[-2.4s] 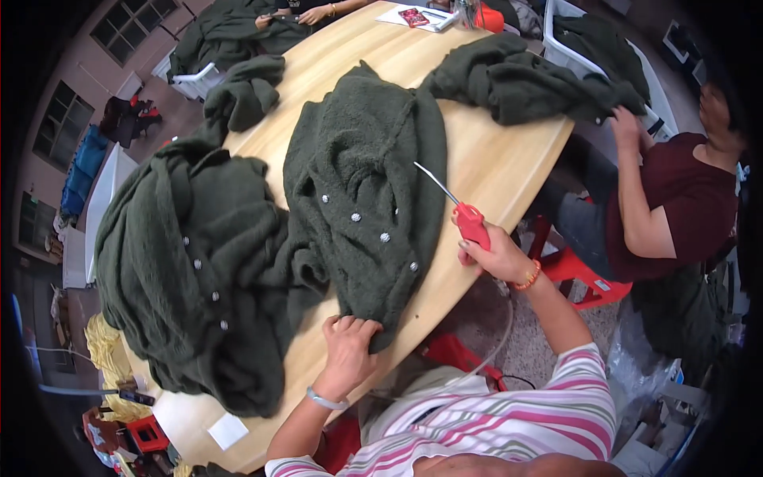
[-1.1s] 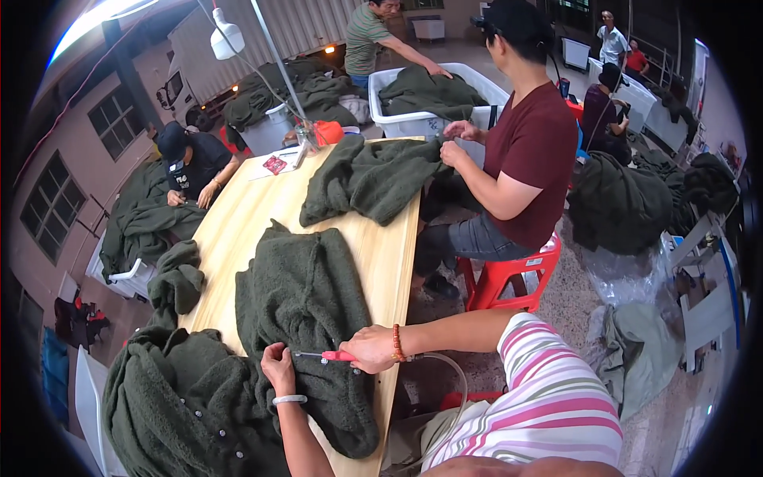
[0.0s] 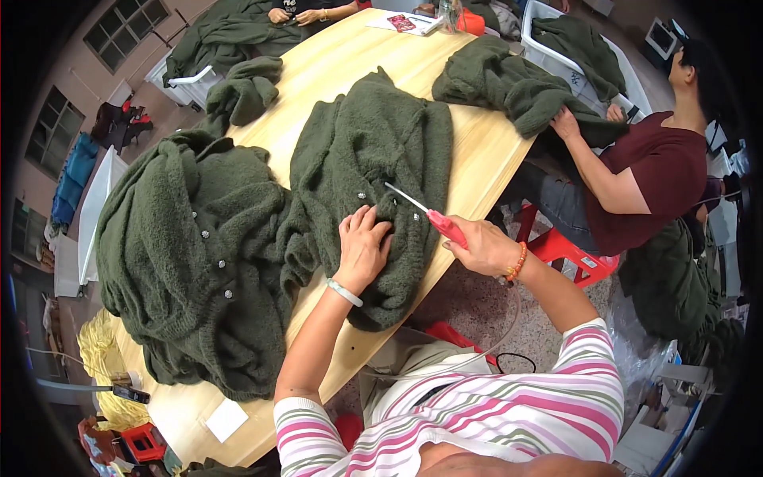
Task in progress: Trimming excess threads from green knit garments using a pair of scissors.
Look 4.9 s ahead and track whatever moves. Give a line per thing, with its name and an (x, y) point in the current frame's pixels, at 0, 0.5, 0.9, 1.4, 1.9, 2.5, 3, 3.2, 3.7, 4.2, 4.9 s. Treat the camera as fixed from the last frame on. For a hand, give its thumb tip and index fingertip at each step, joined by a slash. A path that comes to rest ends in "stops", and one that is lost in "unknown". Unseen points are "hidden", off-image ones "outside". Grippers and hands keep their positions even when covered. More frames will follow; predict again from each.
red air blow gun with hose: (446, 228) (454, 250) (448, 243) (420, 236) (421, 240) (448, 249) (459, 230) (465, 231) (425, 250) (459, 225) (433, 226)
green knit cardigan with buttons: (372, 191) (374, 193) (374, 192) (368, 183) (372, 185) (374, 199) (373, 191) (378, 185) (376, 178) (372, 181) (374, 166)
left hand: (389, 233)/(387, 223) (386, 214)/(384, 207) (365, 200)/(361, 196) (355, 208)/(352, 208) (348, 206)/(348, 201) (362, 206)/(359, 200) (347, 192)/(338, 175) (361, 197)/(356, 189) (351, 209)/(350, 208) (358, 197)/(357, 195) (383, 216)/(381, 208)
right hand: (448, 244)/(445, 221) (461, 264)/(458, 245) (454, 258)/(448, 237) (437, 254)/(438, 245) (436, 261)/(435, 246) (455, 264)/(448, 241) (461, 246)/(454, 221) (466, 247)/(458, 225) (439, 270)/(439, 257) (460, 242)/(455, 226) (432, 247)/(431, 227)

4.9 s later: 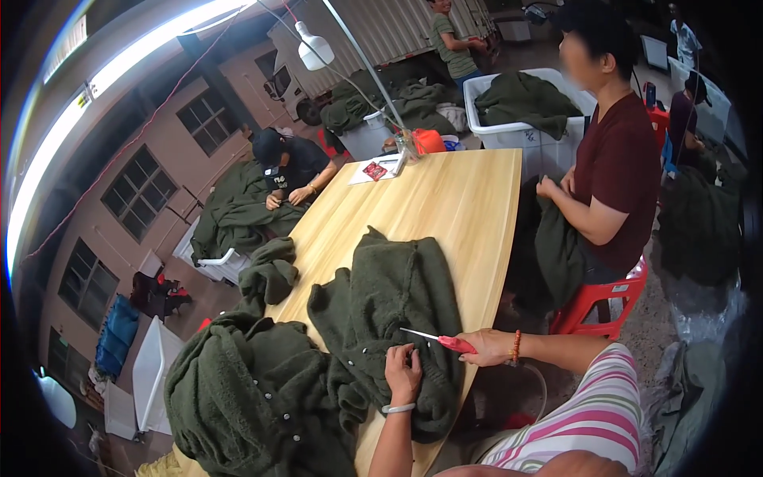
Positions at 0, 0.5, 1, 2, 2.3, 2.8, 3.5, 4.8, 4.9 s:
red air blow gun with hose: (457, 345) (436, 353) (442, 342) (451, 324) (450, 323) (439, 340) (494, 339) (496, 352) (482, 363)
green knit cardigan with buttons: (393, 316) (395, 321) (393, 332) (394, 346) (394, 345) (397, 378) (416, 369) (402, 336) (400, 340)
left hand: (416, 352)/(412, 346) (417, 356)/(414, 351) (422, 360)/(418, 355) (422, 352)/(415, 351) (422, 351)/(415, 350) (411, 361)/(406, 351) (419, 357)/(412, 351) (442, 354)/(427, 337) (432, 354)/(412, 335)
right hand: (461, 361)/(456, 346) (441, 368)/(434, 357) (441, 360)/(437, 358) (452, 344)/(452, 337) (452, 343)/(452, 334) (436, 357)/(435, 355) (487, 354)/(482, 349) (499, 367)/(494, 355) (492, 376)/(491, 364)

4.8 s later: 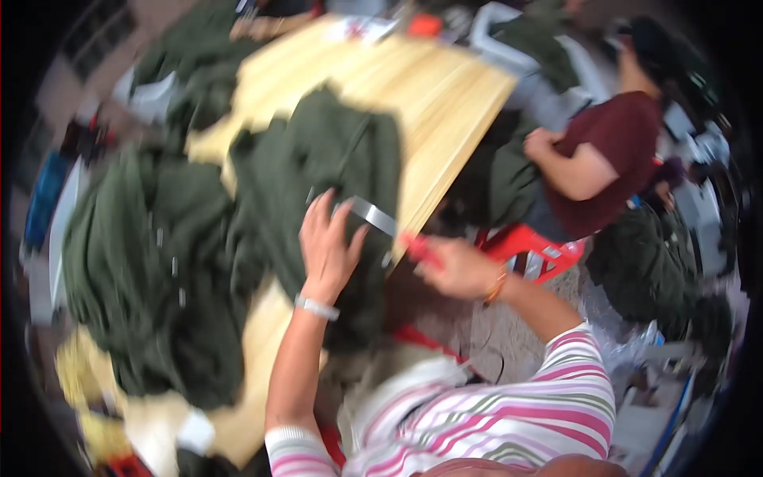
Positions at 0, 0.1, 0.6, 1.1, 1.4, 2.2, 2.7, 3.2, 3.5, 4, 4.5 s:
red air blow gun with hose: (421, 249) (401, 257) (373, 245) (395, 266) (390, 263) (384, 182) (386, 183) (438, 194) (382, 197) (366, 81) (351, 142)
green knit cardigan with buttons: (322, 197) (316, 204) (316, 191) (317, 191) (318, 193) (316, 217) (299, 253) (318, 204) (305, 200) (291, 211) (274, 246)
left hand: (360, 233)/(349, 207) (346, 231)/(331, 202) (328, 226)/(316, 214) (315, 224)/(315, 219) (318, 229)/(318, 219) (315, 277)/(310, 260) (249, 309)/(232, 295) (318, 338)/(313, 306) (277, 328)/(283, 306) (299, 349)/(299, 336) (243, 328)/(240, 317)
right hand: (421, 268)/(417, 253) (408, 276)/(409, 262) (386, 263)/(389, 258) (406, 285)/(409, 279) (401, 285)/(404, 277) (371, 199)/(367, 187) (375, 197)/(370, 195) (420, 209)/(423, 211) (368, 207)/(372, 203) (339, 97)/(347, 102) (313, 137)/(313, 128)

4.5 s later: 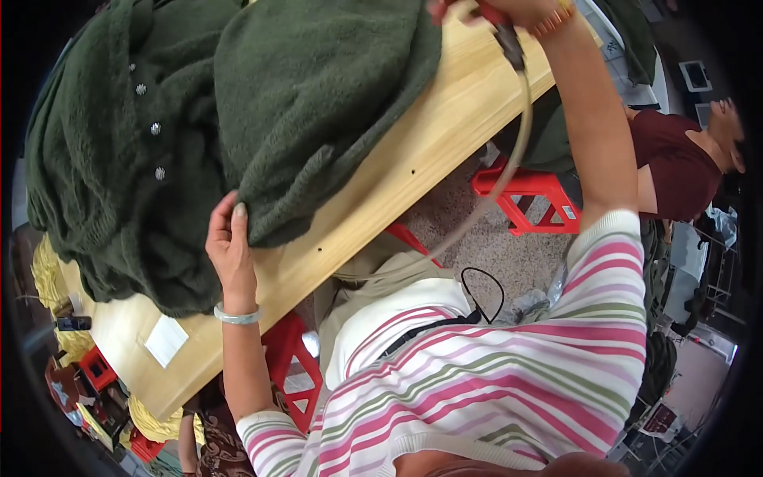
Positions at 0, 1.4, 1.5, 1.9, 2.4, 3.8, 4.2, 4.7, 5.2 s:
red air blow gun with hose: (477, 12) (455, 64) (462, 74) (498, 129) (474, 184) (471, 198) (478, 194) (475, 189) (501, 178)
green knit cardigan with buttons: (316, 101) (332, 104) (333, 114) (328, 130) (327, 96) (331, 114) (332, 110) (338, 77) (332, 109)
left hand: (237, 206)/(235, 190) (300, 239)/(294, 236) (305, 242)/(297, 234) (403, 177)/(402, 153) (403, 143)/(404, 123) (400, 178)/(399, 155) (402, 182)/(402, 159) (417, 162)/(419, 133) (353, 179)/(346, 155)
right hand: outside (440, 80)/(444, 86) (446, 90)/(451, 96) (481, 146)/(478, 145) (470, 205)/(481, 197) (470, 216)/(475, 200) (472, 216)/(476, 204) (473, 208)/(480, 198) (489, 200)/(484, 183)

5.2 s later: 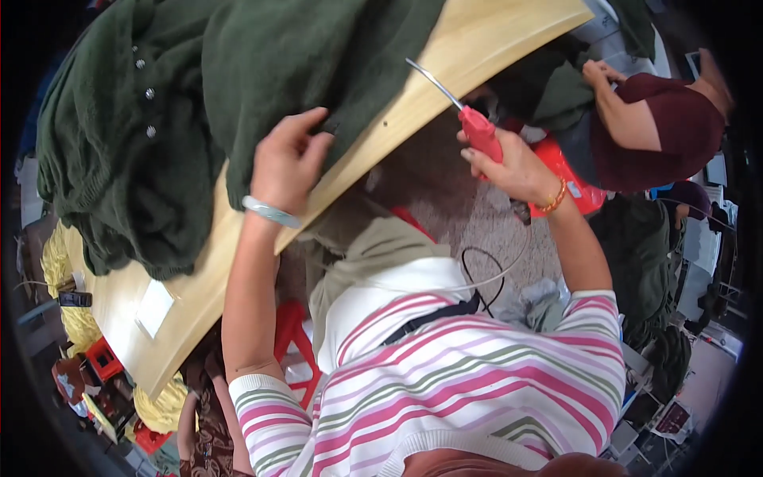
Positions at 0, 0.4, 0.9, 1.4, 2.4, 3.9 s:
red air blow gun with hose: (479, 132) (455, 158) (448, 190) (452, 204) (411, 194) (426, 191)
green knit cardigan with buttons: (304, 78) (302, 93) (306, 85) (309, 58) (311, 43) (321, 56)
left hand: (326, 140)/(320, 120) (356, 134)/(333, 113) (333, 126)/(332, 121) (317, 131)/(317, 104) (311, 145)/(310, 136) (386, 206)/(409, 194)
right hand: (468, 155)/(463, 140) (451, 177)/(451, 158) (451, 211)/(449, 192) (455, 226)/(451, 203) (423, 216)/(423, 201) (428, 204)/(419, 181)

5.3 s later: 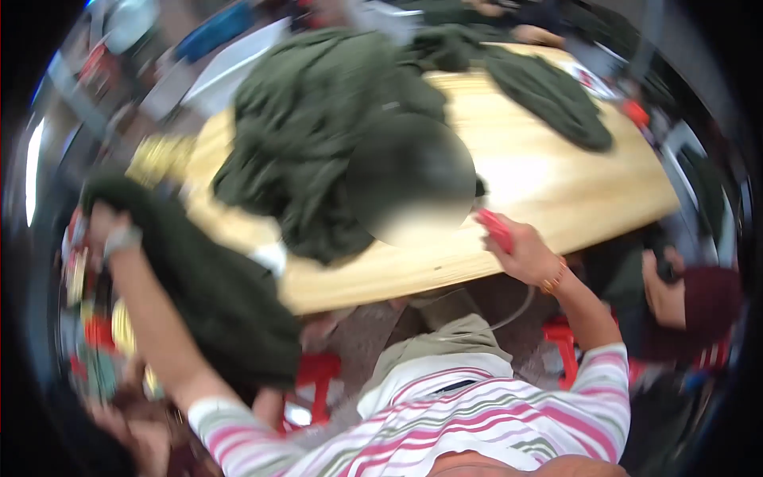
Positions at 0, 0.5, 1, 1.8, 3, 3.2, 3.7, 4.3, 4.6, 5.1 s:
red air blow gun with hose: (496, 230) (583, 145) (563, 137) (615, 259) (575, 269) (581, 264) (572, 267) (568, 272) (562, 272) (575, 276)
green knit cardigan with buttons: (209, 292) (218, 235) (287, 163) (390, 241) (390, 241) (390, 241) hidden hidden hidden hidden
green knit cardigan with buttons: (548, 95) (548, 95) (551, 99) (531, 181) (501, 177) (504, 178) (504, 169) (496, 153) (500, 154) (496, 162)
left hand: (104, 230)/(89, 218) (225, 238)/(220, 231) (273, 205)/(270, 194) (516, 249)/(518, 226) (546, 202)/(548, 199) (549, 197)/(550, 194) (549, 214)/(552, 195) (537, 198)/(535, 192) (533, 206)/(535, 202) (540, 203)/(546, 195)
right hand: (497, 238)/(489, 215) (568, 144)/(568, 144) (548, 140)/(552, 148) (607, 252)/(597, 253) (575, 277)/(577, 282) (578, 274)/(577, 281) (569, 277)/(568, 280) (563, 280)/(563, 283) (559, 283)/(559, 281) (570, 282)/(569, 282)

